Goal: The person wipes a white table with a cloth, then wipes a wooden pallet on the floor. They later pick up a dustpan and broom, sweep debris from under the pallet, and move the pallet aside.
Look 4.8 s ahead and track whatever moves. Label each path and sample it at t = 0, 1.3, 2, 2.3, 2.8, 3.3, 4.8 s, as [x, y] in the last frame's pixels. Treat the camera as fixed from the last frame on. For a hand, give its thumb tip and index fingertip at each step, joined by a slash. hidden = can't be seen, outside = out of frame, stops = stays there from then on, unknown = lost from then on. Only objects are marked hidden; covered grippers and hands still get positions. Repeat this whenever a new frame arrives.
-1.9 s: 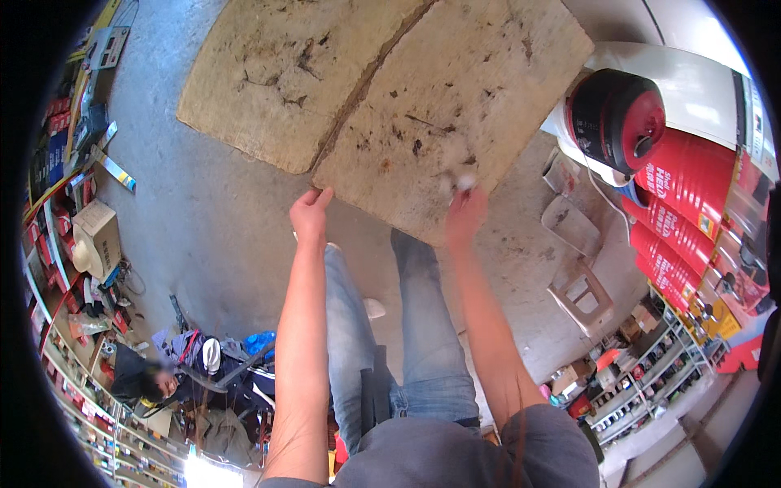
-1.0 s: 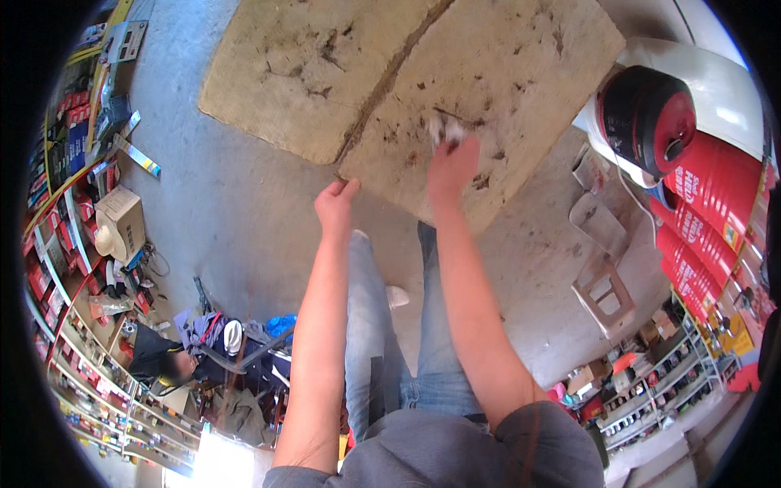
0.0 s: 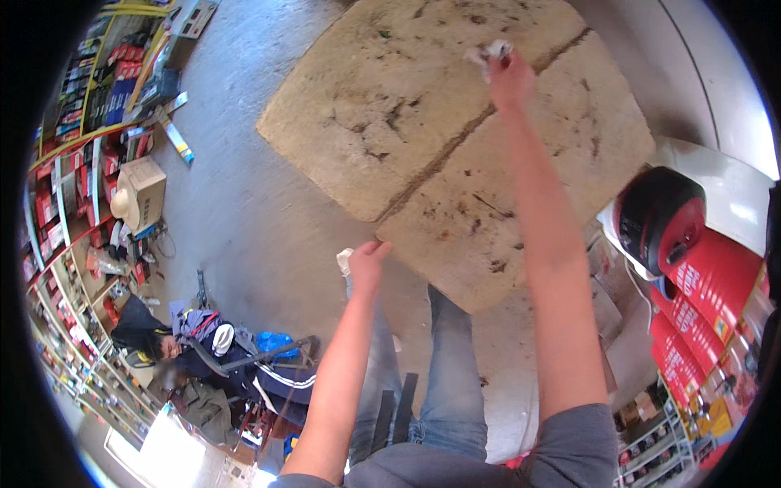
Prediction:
crumpled white cloth: [493, 52] [342, 171] [334, 130] [284, 156] [454, 16] [268, 138] [510, 157]
left hand: [388, 244]/[387, 245] [390, 283]/[388, 274] [416, 266]/[403, 248] [405, 264]/[404, 252] [404, 260]/[399, 251] [401, 264]/[403, 253] [368, 272]/[370, 262]
right hand: [490, 62]/[499, 66] [357, 174]/[358, 163] [350, 135]/[351, 128] [300, 155]/[300, 148] [447, 26]/[458, 27] [279, 138]/[276, 133] [512, 159]/[506, 156]

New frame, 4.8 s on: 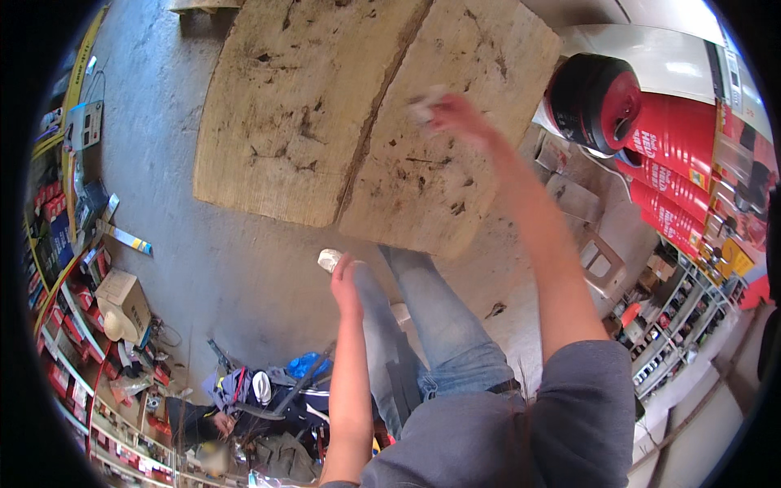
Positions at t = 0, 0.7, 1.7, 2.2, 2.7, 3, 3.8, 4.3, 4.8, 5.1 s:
crumpled white cloth: [425, 109] [438, 190] [146, 107] hidden hidden hidden hidden hidden hidden hidden
left hand: [350, 265]/[347, 255] [291, 331]/[290, 322] [110, 296]/[111, 289] [46, 183]/[48, 181] unknown
right hand: [428, 110]/[421, 109] [438, 192]/[444, 194] [147, 108]/[145, 107] unknown

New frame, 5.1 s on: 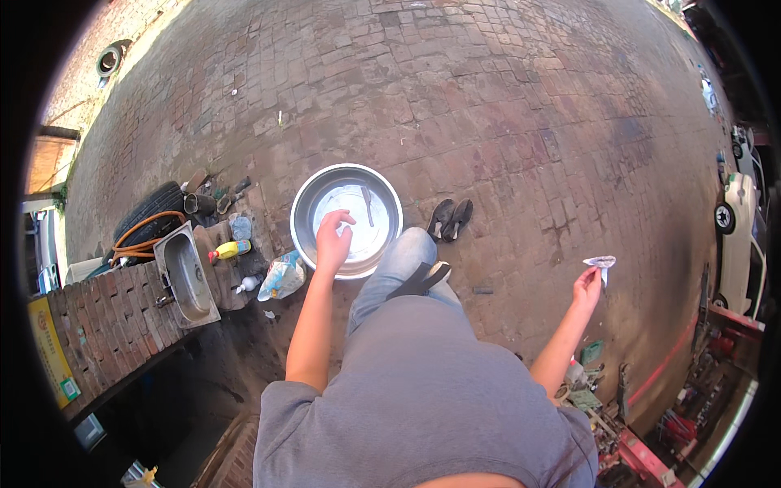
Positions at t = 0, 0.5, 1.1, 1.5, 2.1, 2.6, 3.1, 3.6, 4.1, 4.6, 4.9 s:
crumpled white cloth: [600, 264] [556, 63] outside outside outside outside outside outside outside outside outside
left hand: [348, 229]/[349, 225] [364, 65]/[359, 66] outside [236, 1]/[233, 3] outside outside outside outside outside outside outside
right hand: [598, 268]/[596, 265] [560, 67]/[555, 66] outside outside outside outside outside outside outside outside outside

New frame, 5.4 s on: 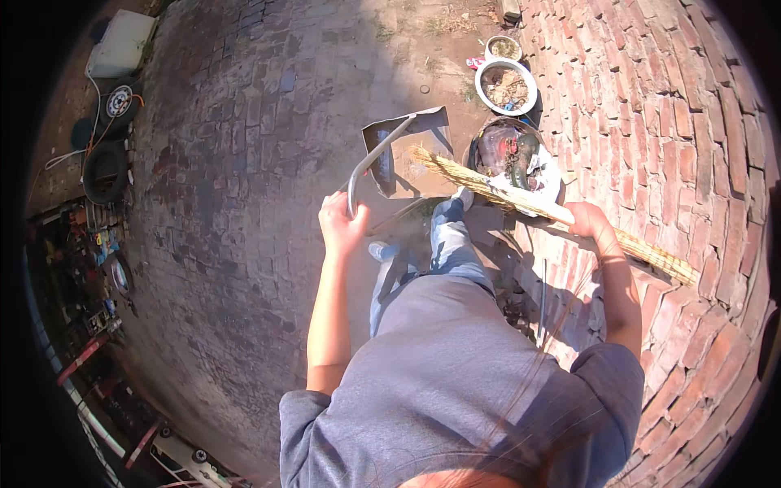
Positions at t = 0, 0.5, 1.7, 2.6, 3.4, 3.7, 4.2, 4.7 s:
long-handled metal dustpan: [405, 154] [270, 252] [229, 348] [155, 350] [129, 339] [122, 330] [105, 305] [90, 274]
short straw broom: [543, 209] [382, 146] [136, 252] [107, 313] [95, 304] [90, 305] [91, 292] [76, 267]
left hand: [359, 208]/[351, 215] [246, 317]/[257, 321] [205, 384]/[205, 381] [145, 382]/[145, 381] [119, 368]/[120, 368] [111, 355]/[112, 355] [94, 330]/[95, 331] [76, 295]/[77, 295]
right hand: [572, 229]/[567, 215] [440, 166]/[425, 150] [141, 238]/[144, 241] [110, 299]/[114, 301] [100, 295]/[100, 297] [94, 296]/[95, 297] [93, 285]/[94, 285] [80, 262]/[81, 262]

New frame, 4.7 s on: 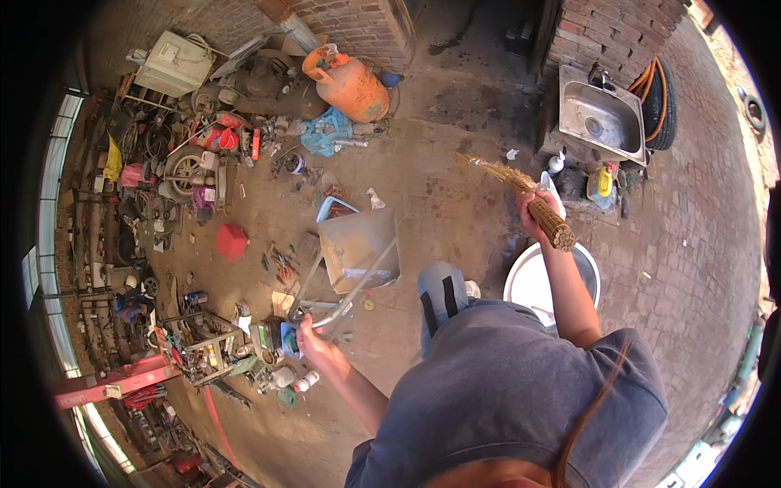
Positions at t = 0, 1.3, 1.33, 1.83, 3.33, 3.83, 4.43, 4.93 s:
long-handled metal dustpan: [359, 251] outside outside outside outside outside outside outside
short straw broom: [528, 193] outside outside outside outside outside outside outside
left hand: [304, 316]/[306, 318] outside outside outside outside outside outside outside
right hand: [536, 190]/[528, 189] outside outside outside outside outside outside outside

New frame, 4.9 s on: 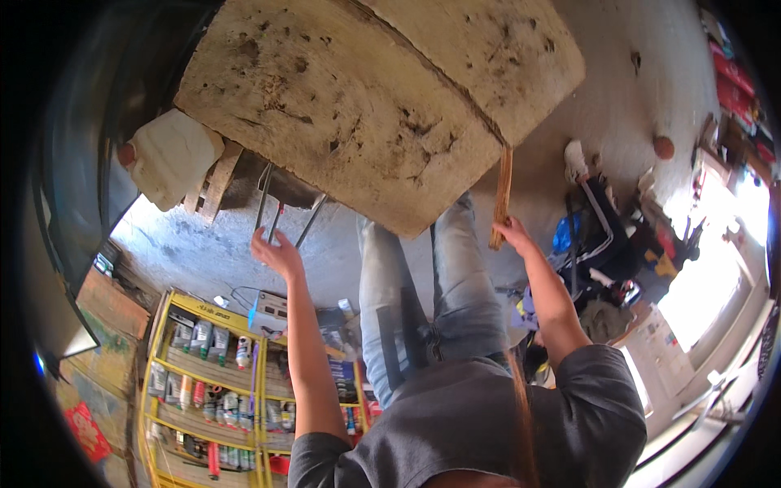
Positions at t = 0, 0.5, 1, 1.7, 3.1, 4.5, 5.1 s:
worn wooden folding table: [409, 55] [409, 55] [383, 39] [383, 60] [376, 124] [421, 86] [384, 42]
short straw broom: [504, 183] [534, 179] stops
left hand: [277, 230]/[264, 231] [305, 202]/[315, 192] [300, 194]/[316, 179] [286, 277]/[291, 271] [311, 260]/[315, 248] [364, 114]/[377, 108] [384, 113]/[376, 113]
right hand: [493, 224]/[498, 220] [582, 113]/[581, 115] outside outside [427, 44]/[431, 57] [435, 19]/[430, 15] [395, 71]/[405, 65]

